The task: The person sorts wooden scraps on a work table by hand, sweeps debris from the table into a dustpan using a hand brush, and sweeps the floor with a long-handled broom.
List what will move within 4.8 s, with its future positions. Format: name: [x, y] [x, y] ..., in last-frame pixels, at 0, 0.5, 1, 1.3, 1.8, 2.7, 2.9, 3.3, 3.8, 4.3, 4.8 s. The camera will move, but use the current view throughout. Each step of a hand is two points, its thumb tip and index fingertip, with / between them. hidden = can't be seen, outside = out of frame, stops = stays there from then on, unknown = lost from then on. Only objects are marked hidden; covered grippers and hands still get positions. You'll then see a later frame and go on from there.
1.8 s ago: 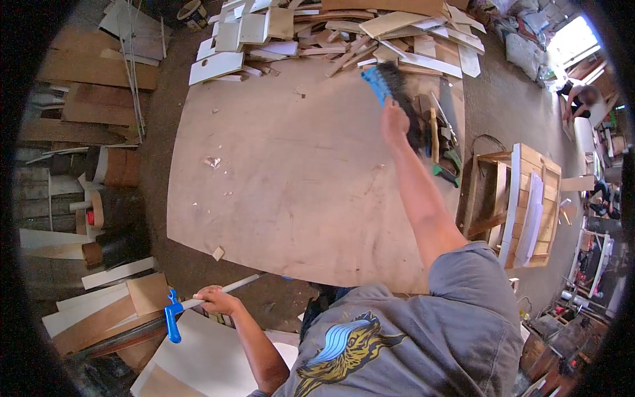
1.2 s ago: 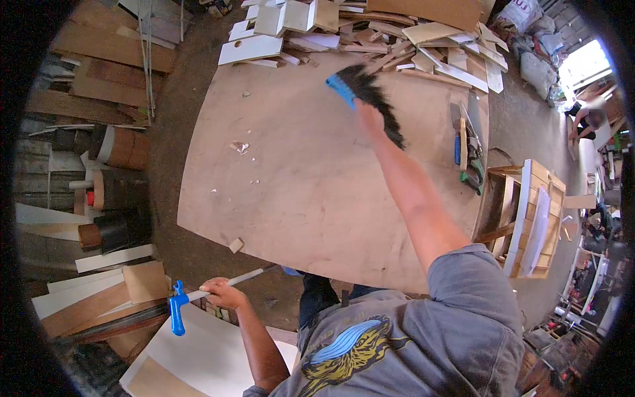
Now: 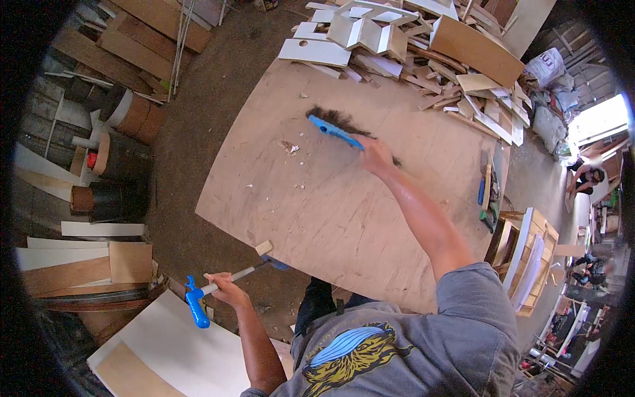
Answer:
blue hand brush with black bristles: [338, 130] [319, 130] [296, 93] [286, 69] [288, 67] [268, 150] [254, 127] [260, 171] [310, 117] [321, 165] [316, 189]
blue long-handled dustpan: [235, 277] [220, 270] [220, 257] [220, 256] [223, 260] [218, 269] [212, 274] [206, 272] [215, 276] [226, 278] [225, 286]
left hand: [207, 276]/[223, 278] [197, 267]/[211, 269] [195, 260]/[210, 263] [198, 256]/[210, 263] [203, 263]/[211, 263] [195, 272]/[208, 275] [190, 274]/[202, 277] [184, 269]/[197, 273] [187, 276]/[203, 282] [195, 278]/[212, 283] [195, 282]/[211, 287]
right hand: [364, 148]/[354, 137] [344, 144]/[333, 132] [316, 106]/[306, 96] [300, 75]/[293, 68] [304, 75]/[295, 69] [296, 146]/[277, 144] [285, 123]/[267, 120] [290, 171]/[272, 169] [342, 127]/[323, 117] [355, 180]/[338, 168] [327, 212]/[318, 197]

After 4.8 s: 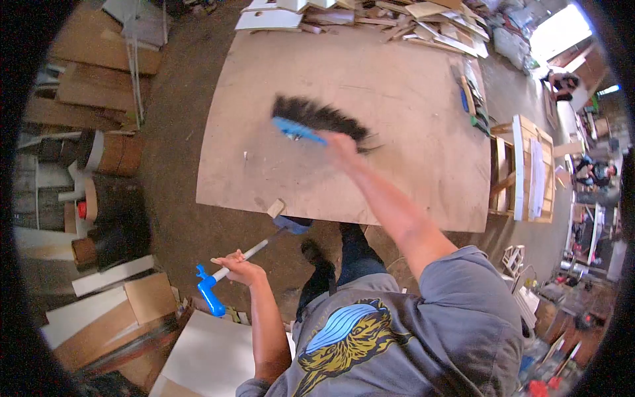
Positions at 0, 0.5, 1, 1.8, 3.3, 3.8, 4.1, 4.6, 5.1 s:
blue hand brush with black bristles: [311, 125] [379, 115] [418, 102] [412, 135] [347, 188] [345, 178] [312, 167] [304, 163] [296, 115]
blue long-handled dustpan: [248, 254] [257, 256] [266, 261] [287, 272] [246, 300] [228, 318] [225, 319] [230, 317] [220, 314]
small pile of wood chips: [290, 133] [290, 133] [290, 133] [290, 133] [290, 133] [290, 133] [287, 143] [280, 149] [258, 183]
left hand: [214, 260]/[233, 262] [219, 259]/[237, 263] [228, 264]/[247, 267] [245, 283]/[265, 282] [203, 310]/[223, 307] [186, 336]/[206, 332] [184, 345]/[203, 338] [188, 341]/[210, 336] [179, 339]/[200, 332]
right hand: [328, 145]/[315, 132] [388, 136]/[382, 124] [435, 133]/[433, 116] [426, 158]/[421, 143] [353, 210]/[357, 199] [340, 200]/[342, 191] [317, 190]/[322, 178] [303, 184]/[305, 172] [310, 130]/[310, 121]

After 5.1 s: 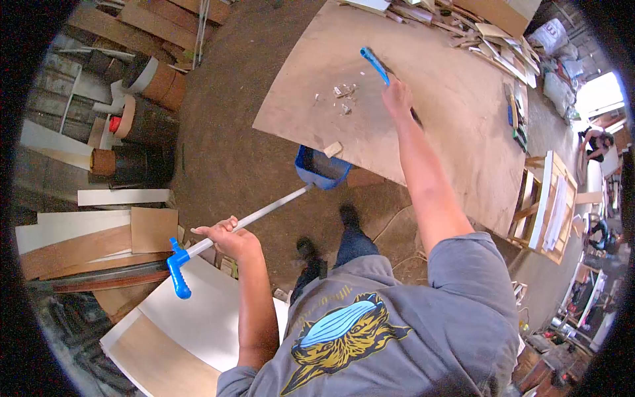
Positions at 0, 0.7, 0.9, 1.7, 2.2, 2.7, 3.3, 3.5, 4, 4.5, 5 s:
blue hand brush with black bristles: [378, 68] [321, 78] [305, 71] [326, 82] [330, 115] [348, 128] [312, 163] [305, 173] [359, 114] [306, 168] [314, 164]
blue long-handled dustpan: [254, 216] [241, 217] [244, 214] [249, 217] [237, 238] [236, 249] [236, 252] [238, 252] [239, 238] [239, 240] [242, 235]
small pile of wood chips: [344, 95] [344, 95] [344, 95] [344, 95] [322, 136] [324, 138] hidden hidden hidden hidden hidden
left hand: [192, 232]/[220, 232] [186, 232]/[213, 232] [190, 232]/[214, 231] [189, 241]/[215, 240] [178, 263]/[205, 261] [179, 276]/[205, 270] [178, 278]/[206, 274] [179, 277]/[208, 276] [179, 263]/[207, 263] [179, 262]/[206, 263] [183, 259]/[208, 259]
right hand: [387, 83]/[387, 77] [349, 85]/[336, 78] [328, 76]/[315, 72] [354, 89]/[338, 82] [361, 126]/[347, 113] [354, 149]/[352, 138] [327, 178]/[318, 169] [326, 188]/[316, 178] [375, 132]/[371, 122] [333, 182]/[321, 170] [331, 182]/[320, 173]

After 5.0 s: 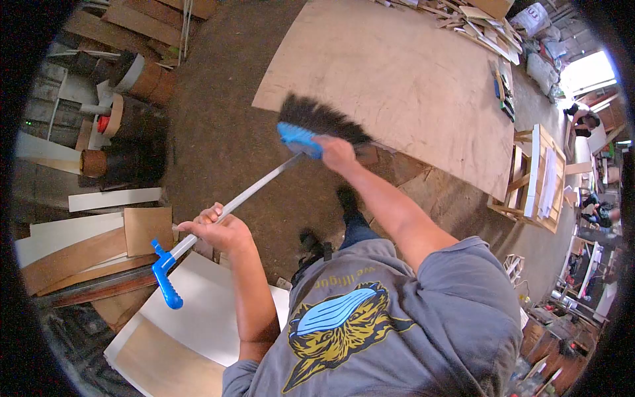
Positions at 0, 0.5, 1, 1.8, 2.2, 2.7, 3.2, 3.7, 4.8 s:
blue hand brush with black bristles: [310, 131] [358, 92] [282, 144] [241, 104] [239, 53] [316, 37] [258, 33] [300, 10] outside
blue long-handled dustpan: [242, 198] [246, 202] [231, 208] [168, 160] [147, 105] [166, 38] [186, 8] outside outside
left hand: [177, 229]/[206, 227] [180, 230]/[208, 230] [171, 232]/[198, 230] [120, 175]/[139, 179] [109, 117]/[123, 119] [143, 30]/[149, 41] outside/[168, 7] outside outside
right hand: [328, 148]/[316, 140] [370, 110]/[367, 98] [307, 154]/[296, 143] [254, 117]/[254, 108] [245, 65]/[250, 62] [305, 52]/[315, 50] [251, 47]/[255, 37] [292, 27]/[300, 15] outside

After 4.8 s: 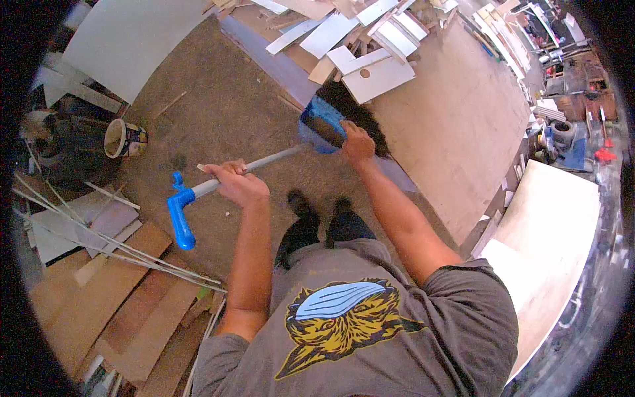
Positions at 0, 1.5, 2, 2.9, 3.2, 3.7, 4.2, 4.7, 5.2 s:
blue hand brush with black bristles: [336, 115] [308, 128] [230, 107] [128, 42] [122, 22] outside outside outside outside
blue long-handled dustpan: [253, 166] [232, 145] [166, 153] [86, 78] [83, 55] [114, 9] outside outside outside
left hand: [202, 166]/[224, 174] [182, 138]/[205, 143] [120, 163]/[138, 164] [68, 87]/[75, 86] [67, 62]/[74, 63] [100, 11]/[105, 14] outside outside outside
right hand: [349, 140]/[344, 122] [328, 150]/[325, 137] [254, 123]/[244, 110] [134, 47]/[136, 41] [124, 29]/[130, 23] outside outside outside outside

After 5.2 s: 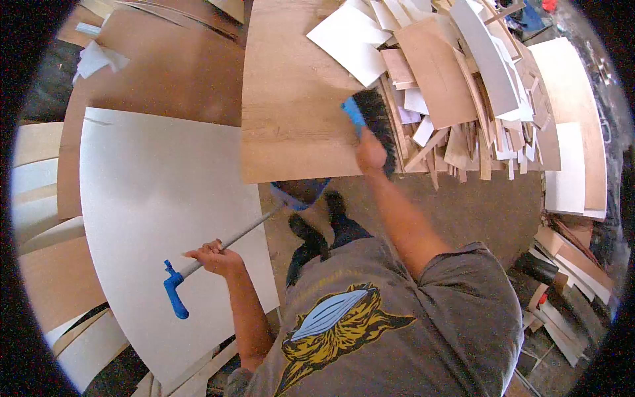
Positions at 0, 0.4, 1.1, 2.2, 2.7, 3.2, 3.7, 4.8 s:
blue hand brush with black bristles: [362, 116] [363, 98] [336, 81] [294, 44] [276, 50] [271, 88] [265, 113] [295, 100]
blue long-handled dustpan: [239, 235] [234, 233] [218, 230] [221, 221] [220, 238] [222, 251] [226, 261] [233, 265]
left hand: [184, 254]/[203, 253] [180, 252]/[199, 251] [169, 250]/[188, 250] [170, 254]/[192, 252] [170, 284]/[191, 274] [179, 292]/[197, 283] [186, 303]/[203, 292] [189, 311]/[209, 303]
right hand: [363, 143]/[365, 129] [372, 128]/[372, 112] [343, 107]/[341, 91] [308, 61]/[302, 52] [297, 58]/[287, 51] [305, 89]/[291, 83] [291, 114]/[279, 112] [332, 102]/[317, 95]

